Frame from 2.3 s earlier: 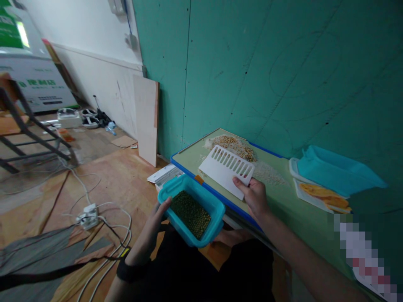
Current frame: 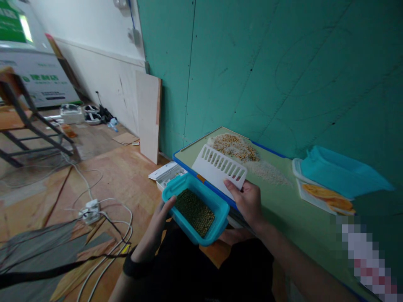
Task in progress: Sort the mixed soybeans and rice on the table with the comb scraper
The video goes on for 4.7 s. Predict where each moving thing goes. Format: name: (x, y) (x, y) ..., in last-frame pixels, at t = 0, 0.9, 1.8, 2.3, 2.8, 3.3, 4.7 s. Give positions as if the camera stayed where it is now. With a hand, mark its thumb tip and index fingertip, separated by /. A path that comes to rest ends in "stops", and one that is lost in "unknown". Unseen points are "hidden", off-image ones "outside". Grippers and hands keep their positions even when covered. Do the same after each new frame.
white slotted comb scraper: (219, 170) (227, 170) (220, 168) (217, 167) (212, 172) (189, 176) (230, 166)
right hand: (225, 179)/(225, 184) (232, 178)/(232, 184) (225, 176)/(226, 181) (223, 176)/(224, 180) (219, 184)/(217, 185) (207, 188)/(199, 180) (245, 185)/(238, 179)

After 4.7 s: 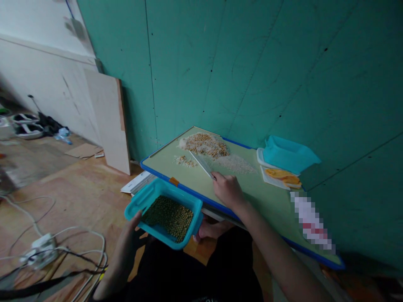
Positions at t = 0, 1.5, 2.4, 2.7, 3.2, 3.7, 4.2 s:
teal plastic container of beans: (166, 214) (169, 214) (170, 213) (169, 214) (170, 214) (177, 218) (177, 218)
white slotted comb scraper: (202, 164) (199, 149) (195, 151) (193, 153) (192, 154) stops
left hand: (143, 210)/(148, 208) (146, 209)/(148, 207) (147, 208)/(149, 207) (147, 209)/(149, 207) (148, 209)/(150, 208) (154, 209)/(157, 208) (155, 210)/(157, 207)
right hand: (217, 180)/(211, 175) (204, 154)/(207, 153) (200, 157)/(203, 153) (199, 158)/(201, 154) (199, 159)/(201, 155) stops

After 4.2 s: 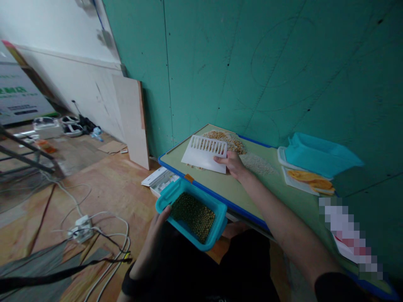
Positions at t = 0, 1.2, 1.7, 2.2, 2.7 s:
white slotted comb scraper: (205, 154) (208, 162) (212, 171) (219, 154) (215, 154)
right hand: (212, 159)/(213, 154) (216, 170)/(217, 165) (219, 178)/(222, 175) (225, 164)/(228, 160) (222, 160)/(224, 157)

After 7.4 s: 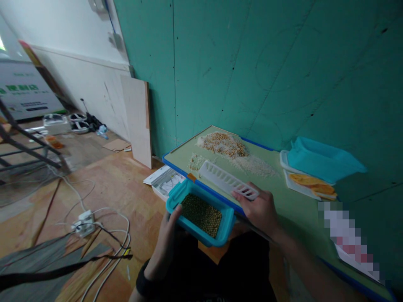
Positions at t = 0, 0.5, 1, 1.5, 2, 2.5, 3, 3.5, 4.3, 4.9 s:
teal plastic container of beans: (200, 212) (190, 210) (191, 211) (191, 211) (191, 211) (192, 212) (188, 209) (184, 207) (181, 202) (181, 203)
white slotted comb scraper: (227, 182) (213, 161) (208, 161) (203, 160) (200, 158) (234, 184) (225, 181) (218, 181) (210, 173) (206, 172)
left hand: (181, 203)/(183, 199) (171, 198)/(175, 200) (169, 199)/(174, 197) (170, 199)/(174, 196) (171, 199)/(176, 196) (171, 199)/(176, 198) (167, 198)/(172, 196) (163, 196)/(169, 194) (160, 191)/(163, 192) (160, 194)/(165, 194)
right hand: (232, 191)/(234, 193) (217, 167)/(220, 165) (212, 169)/(215, 167) (207, 168)/(210, 166) (204, 165)/(207, 163) (237, 195)/(237, 196) (230, 193)/(230, 194) (225, 195)/(226, 197) (216, 183)/(217, 187) (213, 181)/(214, 185)

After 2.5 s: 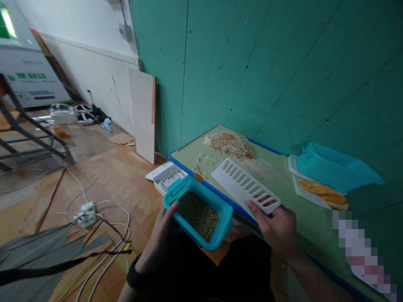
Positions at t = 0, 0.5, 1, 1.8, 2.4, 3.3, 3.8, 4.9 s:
teal plastic container of beans: (198, 213) (193, 210) (189, 207) (186, 202) (187, 203) (187, 204) (187, 203) (184, 201)
white slotted comb scraper: (244, 188) (235, 184) (228, 184) (219, 174) (215, 173) (215, 181) (220, 179) (216, 175)
left hand: (177, 199)/(181, 197) (174, 197)/(177, 195) (169, 195)/(174, 193) (166, 190)/(168, 190) (166, 192)/(171, 192) (167, 192)/(171, 190) (166, 192)/(171, 190) (164, 190)/(169, 189)
right hand: (247, 200)/(247, 201) (240, 197)/(239, 198) (235, 198)/(235, 201) (225, 185)/(226, 189) (222, 183)/(223, 187) (222, 193)/(224, 199) (229, 191)/(230, 197) (225, 186)/(226, 192)

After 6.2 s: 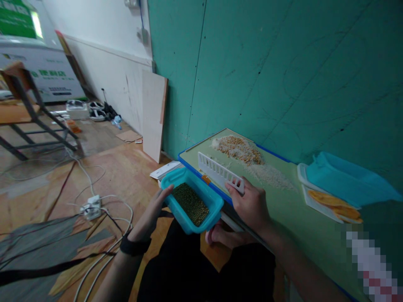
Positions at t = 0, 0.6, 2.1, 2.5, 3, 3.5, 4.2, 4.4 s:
teal plastic container of beans: (191, 200) (192, 202) (193, 200) (190, 208) (192, 209) (195, 208) stops
white slotted comb scraper: (220, 174) (227, 171) (216, 174) (193, 183) (194, 177) (216, 179) (237, 176) (245, 181)
left hand: (170, 189)/(176, 184) (173, 188)/(177, 184) (173, 189)/(178, 185) (176, 194)/(179, 193) (176, 195)/(179, 195) stops
right hand: (229, 183)/(231, 189) (234, 181)/(236, 186) (225, 187)/(225, 191) (216, 200)/(204, 193) (214, 192)/(205, 187) (239, 196)/(228, 192) (249, 189)/(247, 193) (255, 192)/(252, 196)

